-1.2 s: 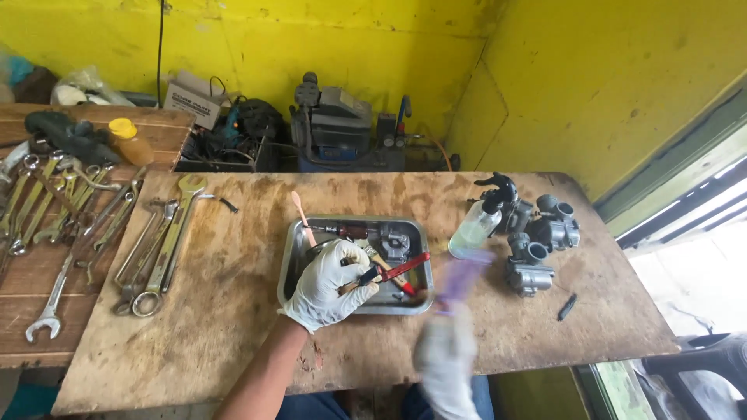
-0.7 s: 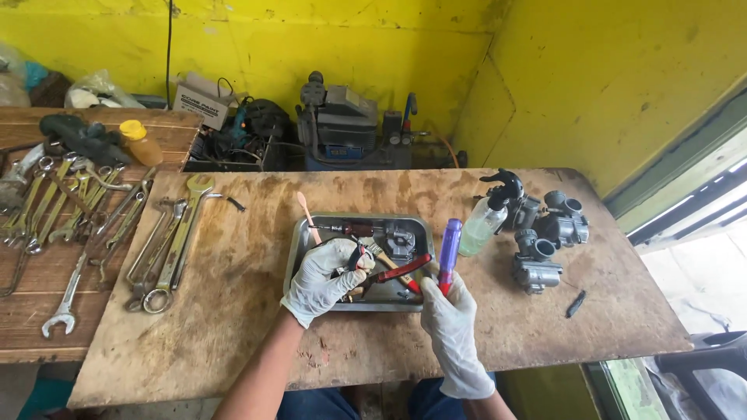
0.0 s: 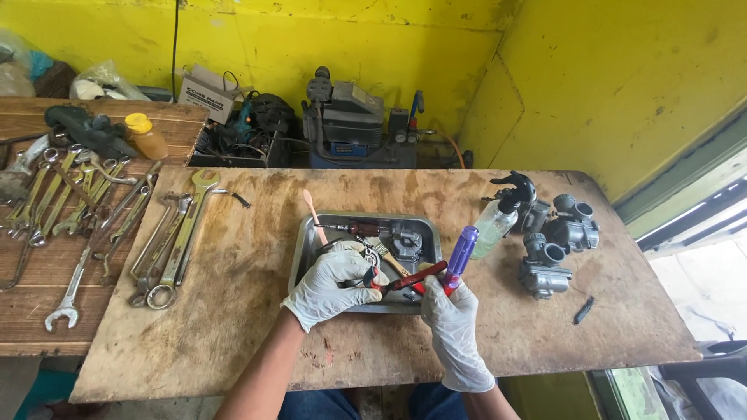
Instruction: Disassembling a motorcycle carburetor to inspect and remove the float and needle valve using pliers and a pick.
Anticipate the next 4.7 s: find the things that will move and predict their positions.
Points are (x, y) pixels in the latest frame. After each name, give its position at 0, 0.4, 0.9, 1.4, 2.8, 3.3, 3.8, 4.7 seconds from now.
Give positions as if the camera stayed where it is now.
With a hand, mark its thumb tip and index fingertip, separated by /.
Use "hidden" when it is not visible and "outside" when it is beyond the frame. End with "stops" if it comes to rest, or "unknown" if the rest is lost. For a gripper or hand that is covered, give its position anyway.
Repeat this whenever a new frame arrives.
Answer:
purple-handled screwdriver: (455, 271) (455, 273) (406, 308) (430, 290) (396, 303) (420, 290) (426, 288) (452, 268)
right hand: (430, 278)/(426, 271) (428, 281)/(424, 275) (408, 337)/(409, 314) (440, 301)/(415, 304) (432, 322)/(431, 310) (444, 314)/(434, 309) (428, 320)/(424, 308) (454, 284)/(439, 281)

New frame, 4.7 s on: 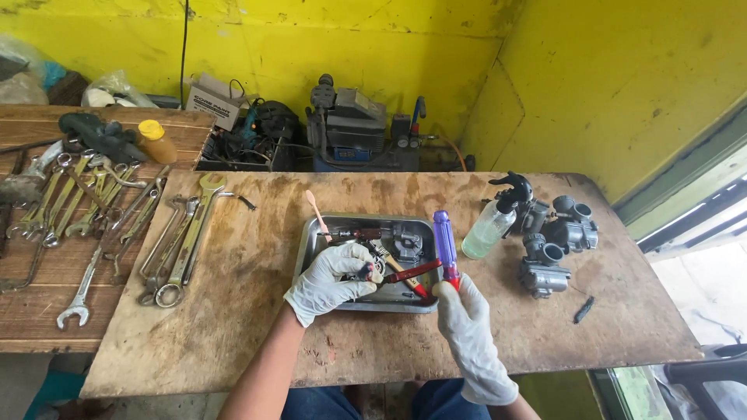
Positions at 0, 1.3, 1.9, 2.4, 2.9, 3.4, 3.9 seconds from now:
purple-handled screwdriver: (448, 259) (419, 214) (392, 267) (371, 264) (388, 299) stops
carburetor body with tan float: (365, 268) (366, 261) (359, 260) (354, 263) (349, 265) (351, 272) (359, 268)
dark red-handled pick: (412, 272) hidden (409, 223) (409, 223) (409, 223) (409, 223) hidden
left hand: (379, 285)/(381, 278) (370, 250)/(373, 223) (369, 238)/(378, 221) (361, 230)/(370, 216) (348, 226)/(362, 222) (349, 248)/(353, 231) (361, 257)/(362, 235)
right hand: (453, 281)/(440, 279) (407, 227)/(414, 233) (397, 285)/(410, 272) (366, 269)/(383, 260) (359, 245)/(373, 237) (336, 233)/(351, 226) (367, 233)/(372, 224)

